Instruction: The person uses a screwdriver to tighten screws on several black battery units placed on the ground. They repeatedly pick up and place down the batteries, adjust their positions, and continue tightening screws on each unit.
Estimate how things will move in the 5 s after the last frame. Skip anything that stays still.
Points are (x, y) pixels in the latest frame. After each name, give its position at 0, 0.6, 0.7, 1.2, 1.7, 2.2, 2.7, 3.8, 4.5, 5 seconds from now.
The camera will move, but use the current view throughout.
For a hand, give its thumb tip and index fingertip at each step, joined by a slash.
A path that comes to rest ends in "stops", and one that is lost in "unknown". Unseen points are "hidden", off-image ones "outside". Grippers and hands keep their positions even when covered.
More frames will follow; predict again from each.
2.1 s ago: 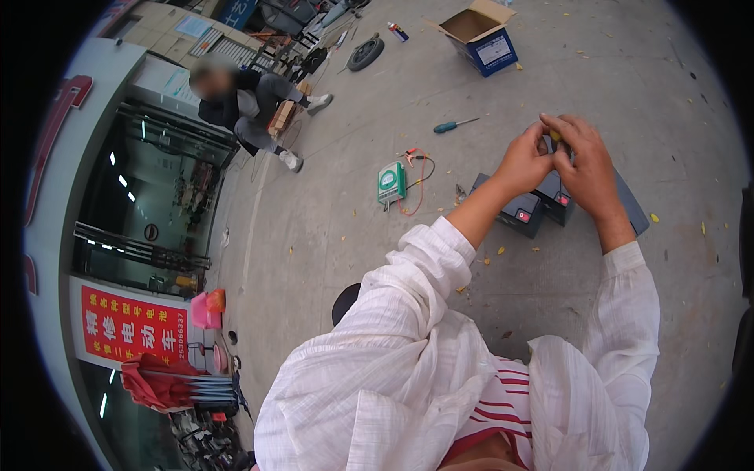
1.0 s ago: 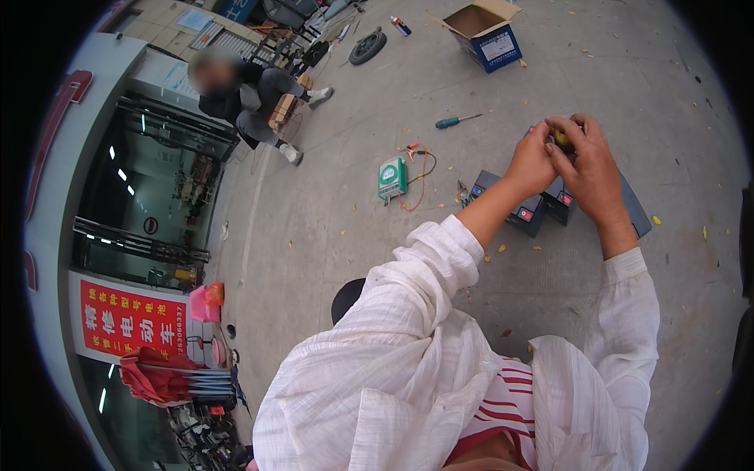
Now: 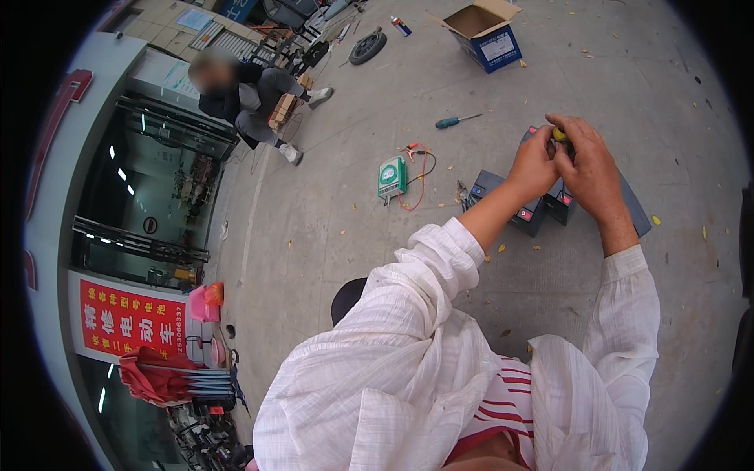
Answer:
yellow and black screwdriver: (558, 139) (558, 141) (558, 141) (559, 140) (563, 141) (591, 155) (597, 151) (648, 156) (668, 203) (665, 199)
handful of small metal screws: hidden hidden hidden hidden hidden hidden hidden (495, 193) (443, 235) (442, 233)
left hand: (569, 153)/(560, 135) (567, 152)/(559, 132) (567, 150)/(558, 131) (570, 159)/(564, 140) (571, 159)/(562, 146) (557, 206)/(555, 191) (561, 200)/(559, 190) (515, 204)/(509, 202) (440, 212)/(447, 224) (440, 214)/(446, 223)
right hand: (563, 144)/(555, 118) (562, 146)/(553, 120) (560, 146)/(554, 120) (563, 150)/(559, 126) (563, 150)/(566, 124) (589, 156)/(590, 134) (594, 155)/(602, 135) (672, 131)/(679, 122) (693, 156)/(680, 173) (687, 152)/(674, 169)

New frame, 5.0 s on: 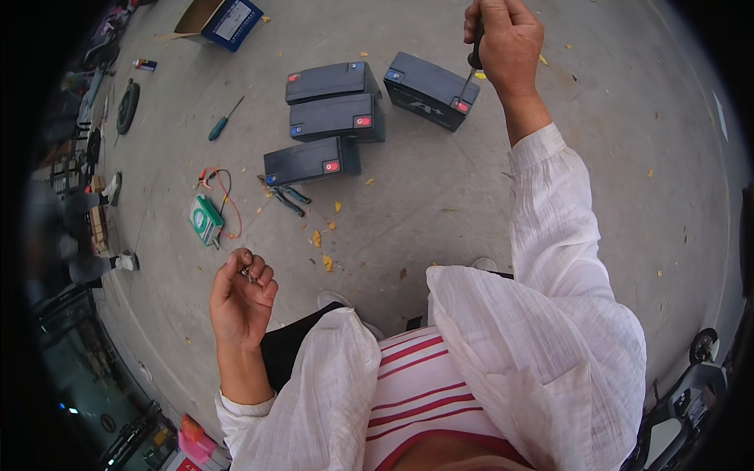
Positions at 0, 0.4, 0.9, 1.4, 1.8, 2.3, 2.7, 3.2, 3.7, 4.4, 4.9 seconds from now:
yellow and black screwdriver: (476, 54) (463, 41) (393, 123) (401, 136) (390, 130) (400, 136) (416, 174) (401, 191) (386, 162) (411, 137) (469, 84)
black battery: (310, 161) (310, 161) (310, 161) (310, 161) (310, 161) (310, 161) (310, 171) (330, 162) (327, 157) (327, 150) (327, 150)
black battery: (335, 118) (335, 118) (335, 118) (321, 117) (317, 114) (332, 112) stops
handful of small metal screws: (249, 273) (245, 278) (241, 283) (230, 287) (239, 266) (241, 217) hidden hidden hidden hidden hidden
left hand: (232, 258)/(245, 260) (229, 261)/(242, 267) (223, 268)/(238, 272) (214, 272)/(229, 279) (225, 250)/(238, 256) (225, 195)/(239, 200) (257, 169)/(273, 178) (284, 157)/(302, 158) (286, 136)/(278, 140) (260, 86)/(271, 91) (312, 76)/(319, 88)
right hand: outside/(473, 16) (425, 13)/(437, 21) (370, 140)/(387, 117) (359, 123)/(380, 130) (351, 125)/(372, 133) (360, 123)/(376, 126) (368, 165)/(381, 162) (352, 171)/(372, 162) (360, 170)/(379, 126) (388, 140)/(400, 123) (422, 93)/(410, 68)

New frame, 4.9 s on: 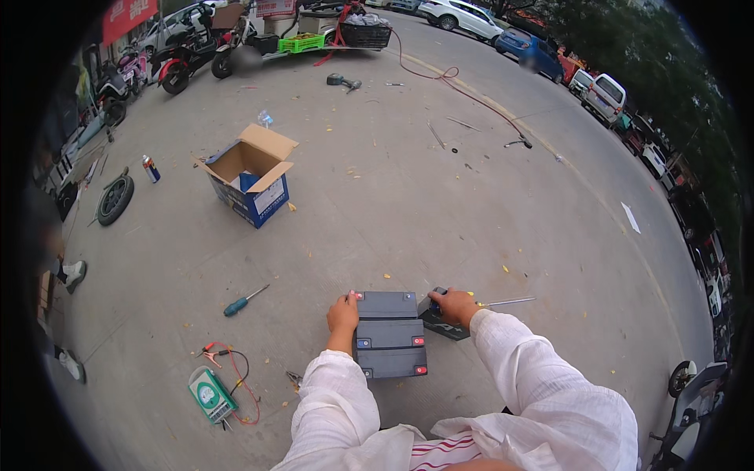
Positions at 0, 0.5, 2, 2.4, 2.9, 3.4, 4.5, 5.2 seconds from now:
yellow and black screwdriver: (478, 305) (473, 294) (444, 257) (443, 257) (444, 258) (442, 258) (435, 259) (427, 259)
left hand: (353, 290)/(349, 299) (347, 297)/(339, 317) (375, 363)/(386, 368) (373, 367)/(384, 371) (376, 369)/(386, 375) (376, 370)/(388, 376) (381, 359)/(392, 365) (377, 373)/(381, 367)
right hand: (445, 314)/(434, 294) (437, 313)/(428, 297) (444, 221)/(437, 242) (446, 219)/(439, 240) (448, 219)/(440, 240) (444, 221)/(437, 242) (422, 227)/(418, 243) (428, 243)/(424, 224)

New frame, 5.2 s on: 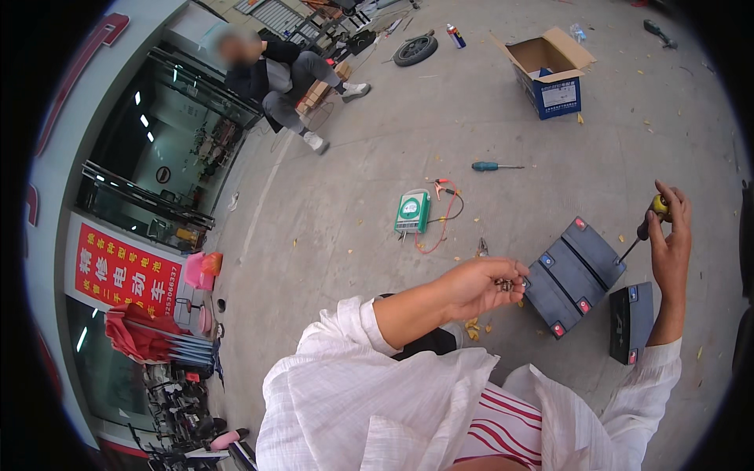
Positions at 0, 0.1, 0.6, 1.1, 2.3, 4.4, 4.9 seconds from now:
yellow and black screwdriver: (646, 227) (649, 228) (650, 231) (648, 227) (648, 229) (662, 234) (657, 239)
handful of small metal screws: (505, 285) (516, 282) (510, 291) (522, 281) hidden hidden hidden
left hand: (517, 270)/(527, 273) (520, 278)/(531, 274) (521, 276)/(535, 276) (523, 287)/(536, 276) (525, 260)/(535, 261) unknown
right hand: (656, 213)/(662, 188) (661, 214)/(664, 188) (660, 215)/(663, 190) (661, 213)/(661, 189) (657, 214)/(659, 188) (663, 228)/(665, 207) (658, 224)/(667, 213)

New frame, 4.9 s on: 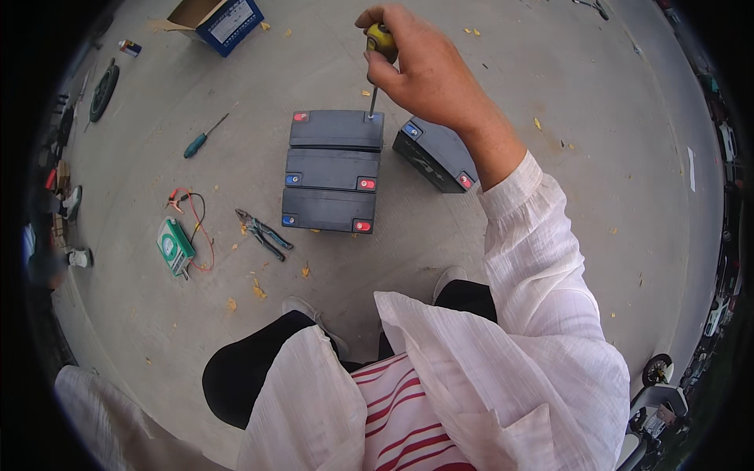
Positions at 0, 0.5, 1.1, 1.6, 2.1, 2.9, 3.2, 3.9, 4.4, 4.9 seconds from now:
yellow and black screwdriver: (378, 61) (368, 58) (363, 54) (369, 55) (363, 52) (375, 59) (376, 62) (373, 61) (380, 62) (380, 62)
handful of small metal screws: hidden hidden (276, 264) (271, 264) (260, 275) (260, 273) stops
right hand: (366, 45)/(373, 26) (355, 54)/(362, 26) (347, 58)/(351, 33) (370, 51)/(357, 21) (350, 53)/(340, 27) (366, 36)/(376, 8) (367, 43)/(373, 12) (363, 45)/(361, 15) (368, 37)/(392, 18) (376, 47)/(390, 21)

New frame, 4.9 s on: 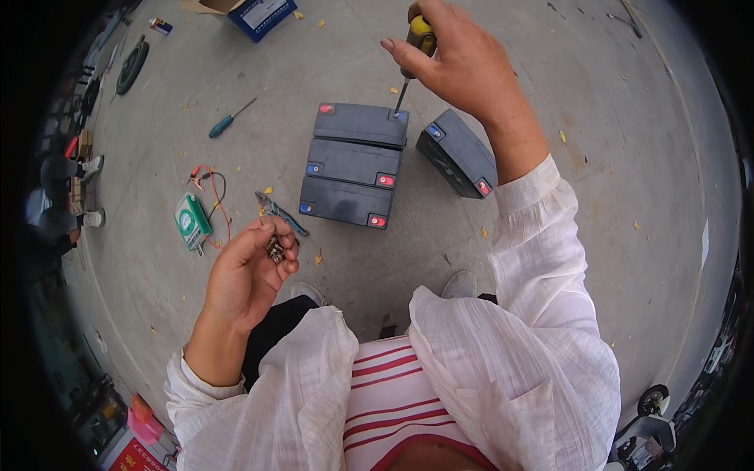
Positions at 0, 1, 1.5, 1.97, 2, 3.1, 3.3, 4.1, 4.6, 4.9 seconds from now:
yellow and black screwdriver: (412, 62) (416, 53) (434, 51) (446, 57) (448, 56) (412, 67) (349, 67) (332, 66) (336, 61) (300, 64)
handful of small metal screws: (276, 250) hidden hidden hidden hidden (267, 271) (240, 273) (215, 289) (218, 283) (221, 278)
left hand: (264, 225)/(281, 231) (386, 119)/(379, 108) (394, 118)/(385, 111) (393, 117)/(386, 110) (393, 116)/(386, 109) (249, 259)/(264, 255) (243, 279)/(248, 252) (204, 280)/(217, 271) (209, 275)/(221, 267) (212, 269)/(224, 260)
right hand: (409, 48)/(424, 23) (419, 55)/(416, 31) (435, 56)/(435, 34) (439, 62)/(449, 41) (442, 59)/(453, 40) (409, 45)/(428, 35) (350, 46)/(372, 27) (324, 47)/(349, 30) (326, 38)/(354, 22) (285, 61)/(293, 41)

